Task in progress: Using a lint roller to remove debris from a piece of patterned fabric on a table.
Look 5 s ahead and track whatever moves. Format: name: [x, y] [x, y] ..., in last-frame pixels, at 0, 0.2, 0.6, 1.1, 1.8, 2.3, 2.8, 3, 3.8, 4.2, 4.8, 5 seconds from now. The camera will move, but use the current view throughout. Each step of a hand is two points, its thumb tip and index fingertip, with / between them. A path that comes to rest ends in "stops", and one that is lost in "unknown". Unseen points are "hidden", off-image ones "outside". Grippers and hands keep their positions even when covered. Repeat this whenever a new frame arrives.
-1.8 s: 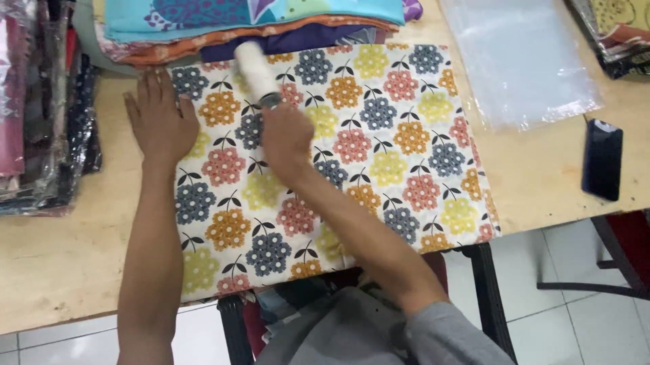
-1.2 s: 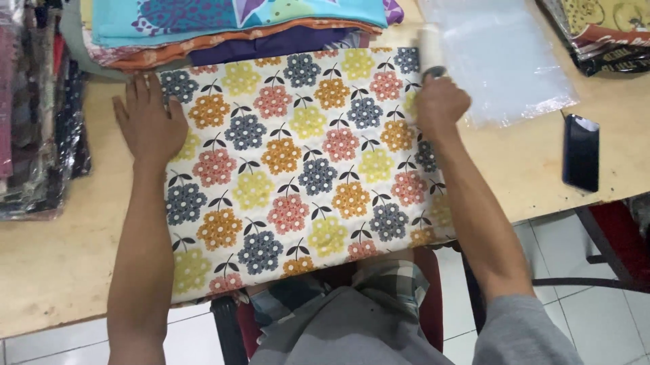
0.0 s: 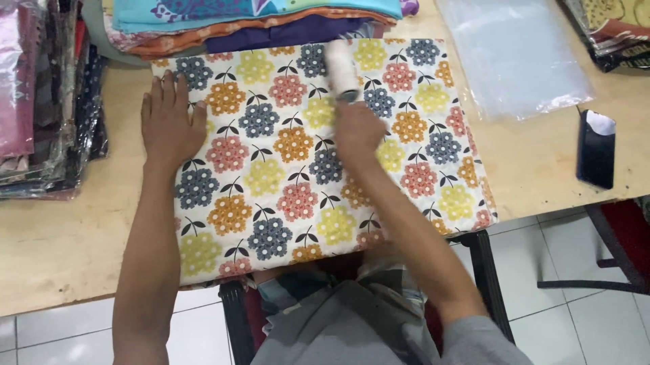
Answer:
white lint roller: [345, 84] [413, 80] [432, 83] [232, 144] [421, 93] [431, 96] [336, 140] [359, 131] [374, 132] [373, 136] [468, 113] [452, 111]
left hand: [205, 104]/[183, 81] [204, 105]/[182, 81] [190, 95]/[181, 81] [207, 136]/[190, 109] [207, 135]/[188, 108] [210, 135]/[192, 110] [312, 131]/[304, 97] [318, 132]/[304, 100] [324, 136]/[313, 97] [335, 154]/[314, 109] stops
right hand: [339, 114]/[351, 127] [402, 111]/[407, 125] [427, 103]/[431, 122] [236, 166]/[255, 181] [416, 112]/[418, 134] [425, 119]/[434, 136] [336, 161]/[350, 175] [355, 151]/[369, 170] [374, 153]/[382, 174] [376, 154]/[387, 176] [467, 132]/[476, 152] [451, 133]/[457, 155]

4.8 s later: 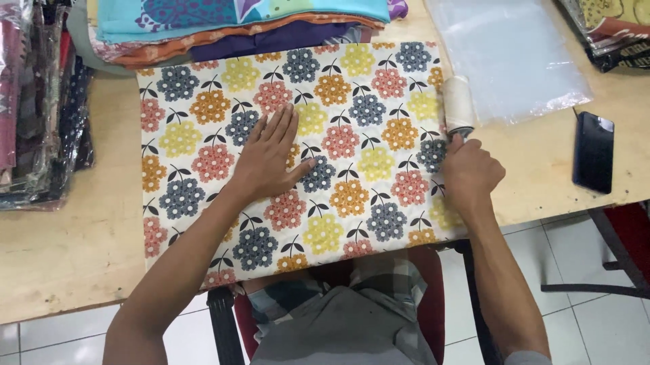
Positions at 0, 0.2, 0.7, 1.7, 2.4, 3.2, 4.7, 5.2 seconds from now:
white lint roller: [459, 119] [441, 117] [346, 156] [388, 142] [437, 133] [343, 163] [409, 139] [470, 126]
left hand: [318, 162]/[298, 117] [318, 161]/[301, 118] [329, 180]/[306, 123] [329, 181]/[307, 124] [328, 181]/[307, 124] [330, 186]/[306, 124] stops
right hand: [458, 138]/[468, 158] [440, 139]/[448, 162] [351, 174]/[365, 195] [385, 163]/[393, 185] [436, 152]/[446, 171] [346, 184]/[363, 201] [410, 159]/[416, 183] [464, 147]/[470, 168]

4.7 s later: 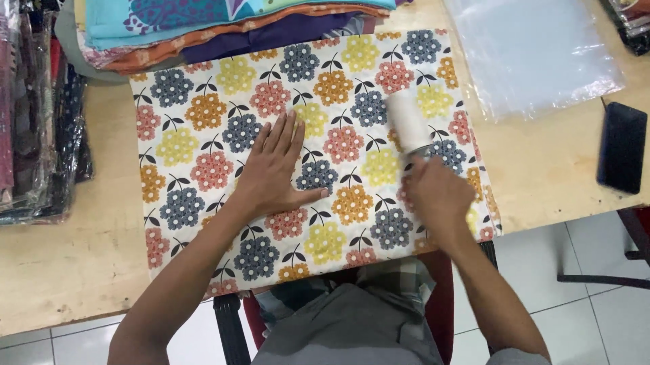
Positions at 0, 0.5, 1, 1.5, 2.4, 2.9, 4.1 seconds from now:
white lint roller: [415, 139] [484, 122] [375, 168] [483, 135] [409, 165] [469, 143] [468, 139]
right hand: [417, 161]/[424, 185] [476, 146]/[482, 167] [374, 191]/[388, 211] [482, 155]/[488, 176] [410, 185]/[418, 207] [471, 164]/[478, 184] [468, 158]/[476, 179]

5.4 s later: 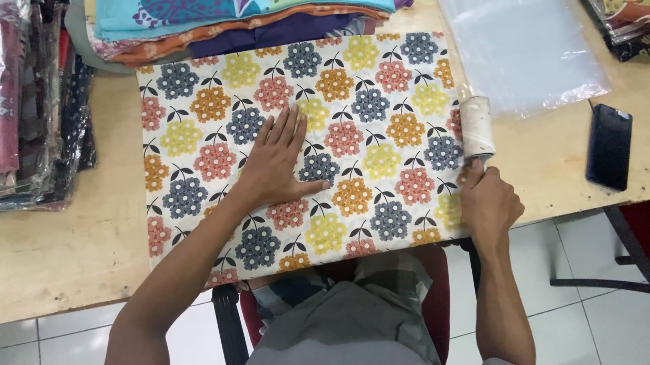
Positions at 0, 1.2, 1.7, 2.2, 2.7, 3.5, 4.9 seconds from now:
white lint roller: [478, 144] [463, 165] [449, 169] [386, 191] [480, 166] [386, 225] [362, 233]
left hand: [333, 188]/[306, 119] [343, 216]/[333, 148] [342, 216]/[334, 149] [343, 222]/[333, 149] [341, 223]/[333, 150] [347, 239]/[343, 160] [337, 251]/[338, 162]
right hand: [479, 164]/[482, 185] [466, 185]/[470, 206] [451, 194]/[451, 213] [391, 210]/[401, 231] [478, 185]/[485, 205] [393, 248]/[400, 264] [368, 263]/[376, 260]

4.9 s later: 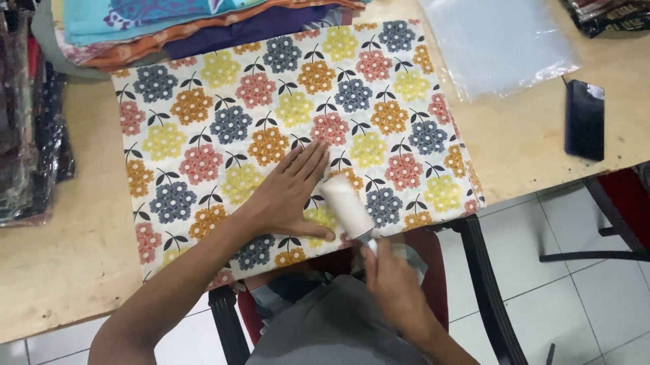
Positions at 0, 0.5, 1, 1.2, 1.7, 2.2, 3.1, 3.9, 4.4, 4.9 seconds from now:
white lint roller: [357, 223] [474, 183] [359, 224] [384, 209] [485, 177] [348, 216] [437, 188] [472, 171] [311, 122] [442, 54]
left hand: [333, 242]/[329, 153] [337, 241]/[330, 158] [335, 242]/[331, 154] [334, 239]/[330, 152] [335, 241]/[330, 154] [335, 243]/[329, 151] [335, 242]/[328, 152] [337, 240]/[329, 149] [294, 144]/[268, 101] [294, 146]/[267, 107]
right hand: [366, 252]/[373, 249] [473, 210]/[476, 226] [367, 254]/[380, 260] [391, 237]/[400, 248] [485, 201]/[486, 220] [354, 247]/[367, 248] [435, 219]/[442, 234] [472, 197]/[476, 220] [321, 148]/[338, 159] [444, 73]/[457, 93]

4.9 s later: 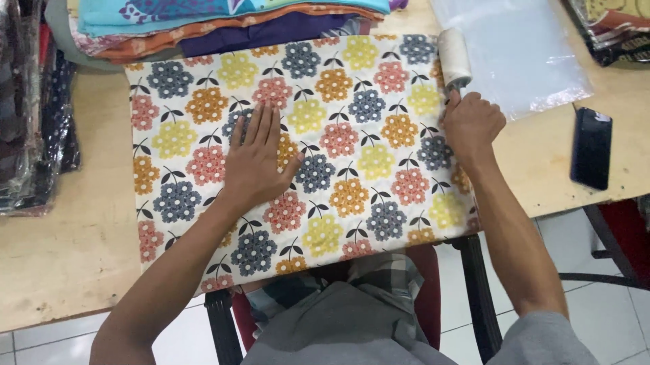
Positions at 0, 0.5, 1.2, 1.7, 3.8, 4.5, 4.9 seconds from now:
white lint roller: [457, 73] [374, 156] [520, 79] [532, 51] stops
white floral patterned fabric: [310, 161] [310, 161] [310, 161] [309, 167] [298, 79] [277, 81] [266, 75]
left hand: [304, 155]/[279, 113] [299, 150]/[281, 114] [260, 116]/[245, 87] [178, 71]/[167, 53] outside [146, 187]/[116, 196] [135, 179]/[129, 192]
right hand: [456, 91]/[467, 111] [370, 183]/[386, 200] [508, 97]/[518, 112] [435, 66]/[442, 58] outside [435, 134]/[458, 142] [426, 127]/[427, 137]

